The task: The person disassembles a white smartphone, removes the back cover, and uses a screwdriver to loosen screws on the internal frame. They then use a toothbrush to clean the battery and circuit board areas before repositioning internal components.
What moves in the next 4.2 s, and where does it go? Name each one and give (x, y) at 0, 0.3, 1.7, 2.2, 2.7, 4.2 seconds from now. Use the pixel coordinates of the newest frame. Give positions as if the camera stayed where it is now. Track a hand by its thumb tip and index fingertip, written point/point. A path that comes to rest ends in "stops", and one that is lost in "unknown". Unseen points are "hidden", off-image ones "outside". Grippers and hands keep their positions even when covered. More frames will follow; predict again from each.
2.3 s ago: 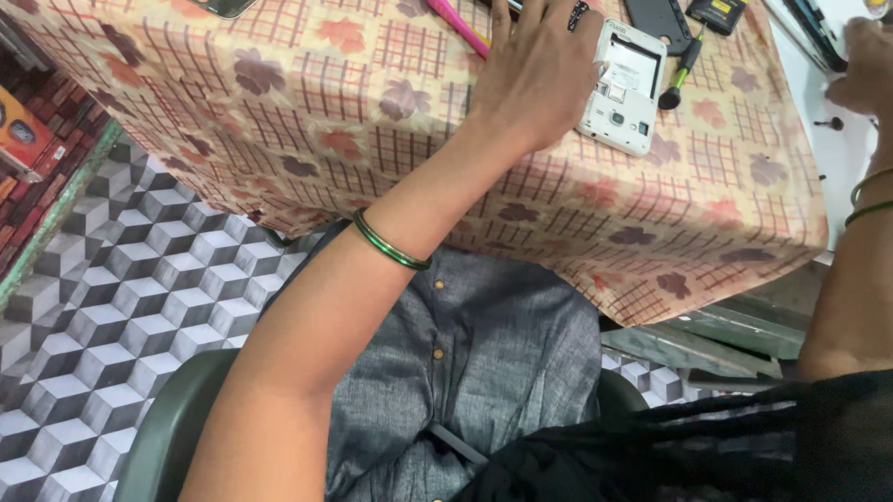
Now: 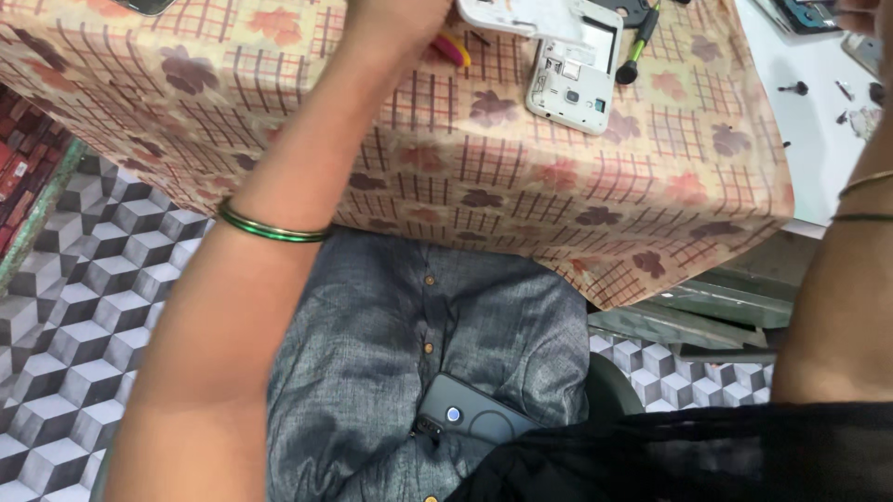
opened tablet with white battery and blue circuit board: (801, 13) (808, 7) hidden hidden outside outside
white device panel with green sheet: (519, 14) (486, 19) hidden outside stops
right hand: outside (778, 37)/outside unknown

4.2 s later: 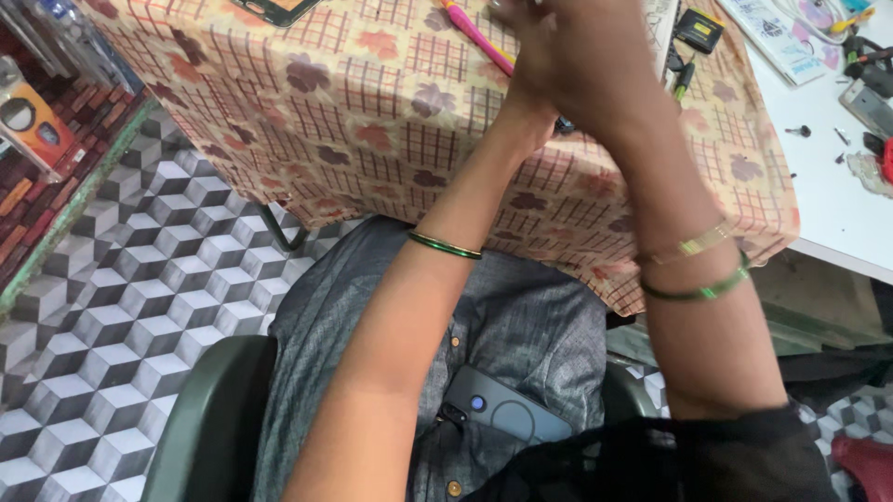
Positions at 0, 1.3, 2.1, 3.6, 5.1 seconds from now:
pink and yellow toothbrush: (458, 15) (722, 39) (667, 57) (640, 181) (670, 173)
opened tablet with white battery and blue circuit board: (653, 35) (629, 63) (625, 65) (631, 67) (636, 72)
left hand: (568, 8)/outside (585, 22)/(605, 4) (584, 17)/(605, 8) (578, 16)/(604, 10) (598, 20)/(607, 8)
right hand: (515, 22)/(532, 17) (709, 88)/(720, 53) (674, 103)/(686, 64) (658, 220)/(661, 196) (676, 213)/(691, 191)

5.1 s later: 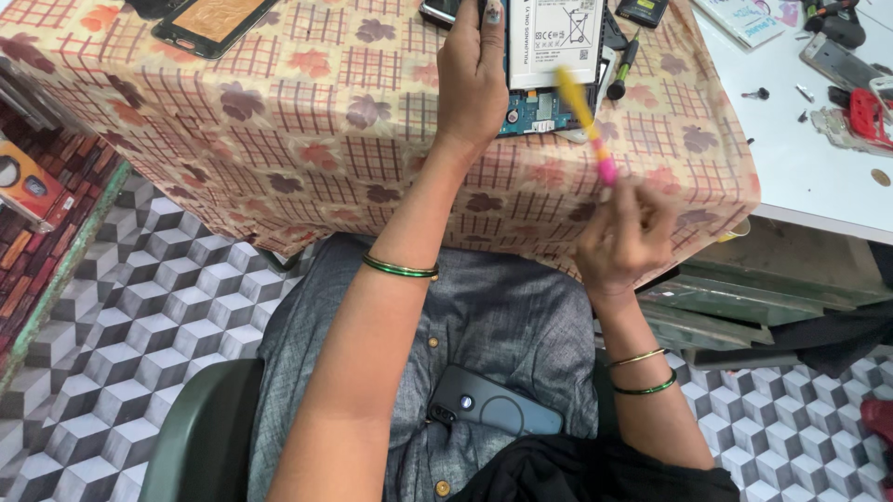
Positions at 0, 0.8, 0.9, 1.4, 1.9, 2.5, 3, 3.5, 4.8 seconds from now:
pink and yellow toothbrush: (599, 151) (626, 163) (601, 166) (586, 179) (606, 171) (555, 187) (587, 189) (549, 206) (546, 192)
opened tablet with white battery and blue circuit board: (550, 53) (546, 59) (547, 61) (544, 65) stops
left hand: (497, 7)/outside (499, 17)/outside (502, 21)/outside (497, 29)/outside (498, 28)/outside (500, 28)/outside (498, 29)/outside (501, 26)/outside (498, 36)/(501, 17)
right hand: (619, 189)/(627, 165) (641, 199)/(643, 165) (620, 214)/(617, 175) (617, 242)/(613, 191) (616, 234)/(619, 184) (574, 252)/(587, 198) (582, 255)/(606, 198) (544, 281)/(576, 207) (555, 265)/(565, 200)

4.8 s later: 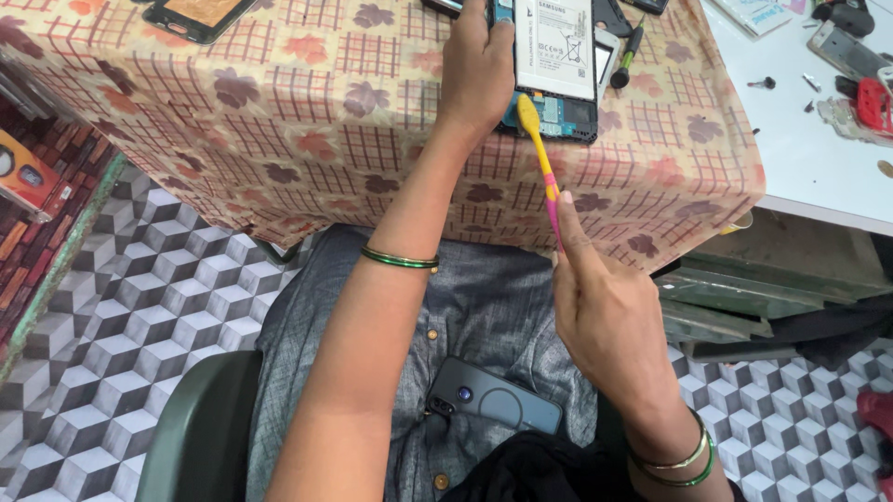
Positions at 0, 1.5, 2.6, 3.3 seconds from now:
pink and yellow toothbrush: (550, 183) (545, 71) (524, 39) (592, 8)
opened tablet with white battery and blue circuit board: (551, 60) (567, 59) (570, 50) (558, 54)
left hand: (501, 22)/(504, 3) (500, 4)/outside (505, 15)/outside (510, 19)/outside
right hand: (558, 258)/(570, 191) (547, 144)/(558, 77) (552, 111)/(539, 44) (606, 71)/(610, 19)

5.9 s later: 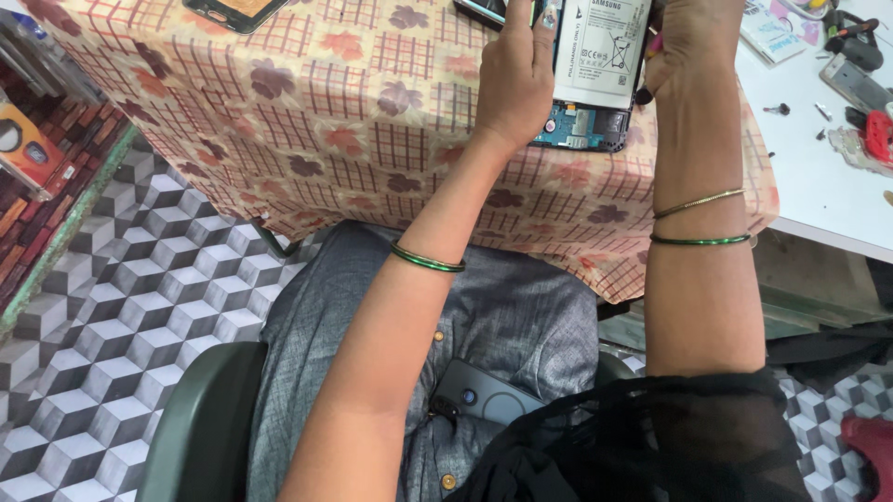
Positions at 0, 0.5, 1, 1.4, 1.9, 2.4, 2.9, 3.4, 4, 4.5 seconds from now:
pink and yellow toothbrush: hidden hidden hidden (694, 88) (646, 166) (650, 154) (646, 109) (555, 94) (538, 114) (541, 106)
opened tablet with white battery and blue circuit board: (596, 66) (596, 66) (593, 64) (585, 68) (578, 70) (579, 68) (578, 70) (583, 67) stops
left hand: (548, 19)/outside (548, 24)/outside (546, 26)/outside (540, 29)/(527, 1) (531, 30)/(526, 19) (531, 26)/(527, 21) (535, 31)/(525, 22) (541, 29)/(525, 37) (541, 28)/(532, 35) (544, 26)/(535, 39)

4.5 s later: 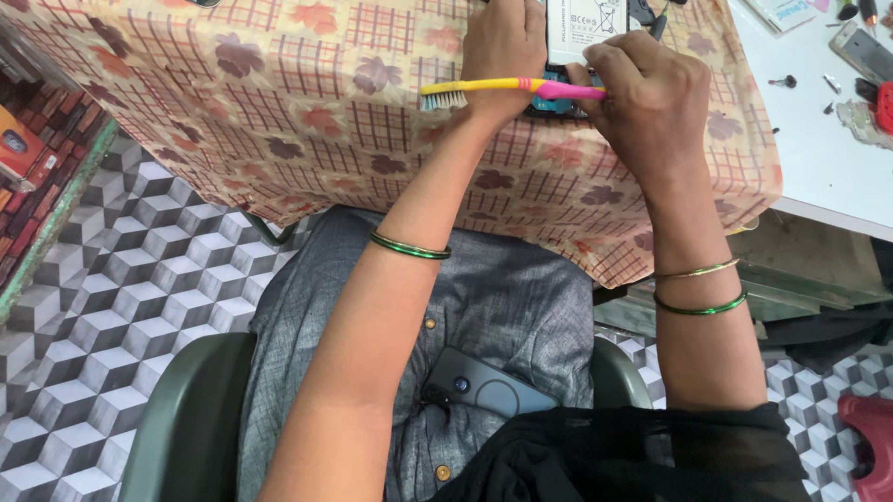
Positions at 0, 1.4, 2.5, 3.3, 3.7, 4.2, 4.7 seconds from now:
pink and yellow toothbrush: (532, 85) (746, 11) (557, 51) (538, 47) (540, 57) (539, 58) (709, 26)
left hand: outside/(527, 12) outside/(528, 0) (539, 26)/outside (536, 9)/(527, 17) (538, 0)/(529, 17) stops
right hand: (578, 72)/(598, 68) (706, 50)/(692, 75) (600, 69)/(599, 56) (587, 67)/(596, 37) (578, 79)/(595, 38) (574, 81)/(599, 39) (669, 66)/(659, 51)

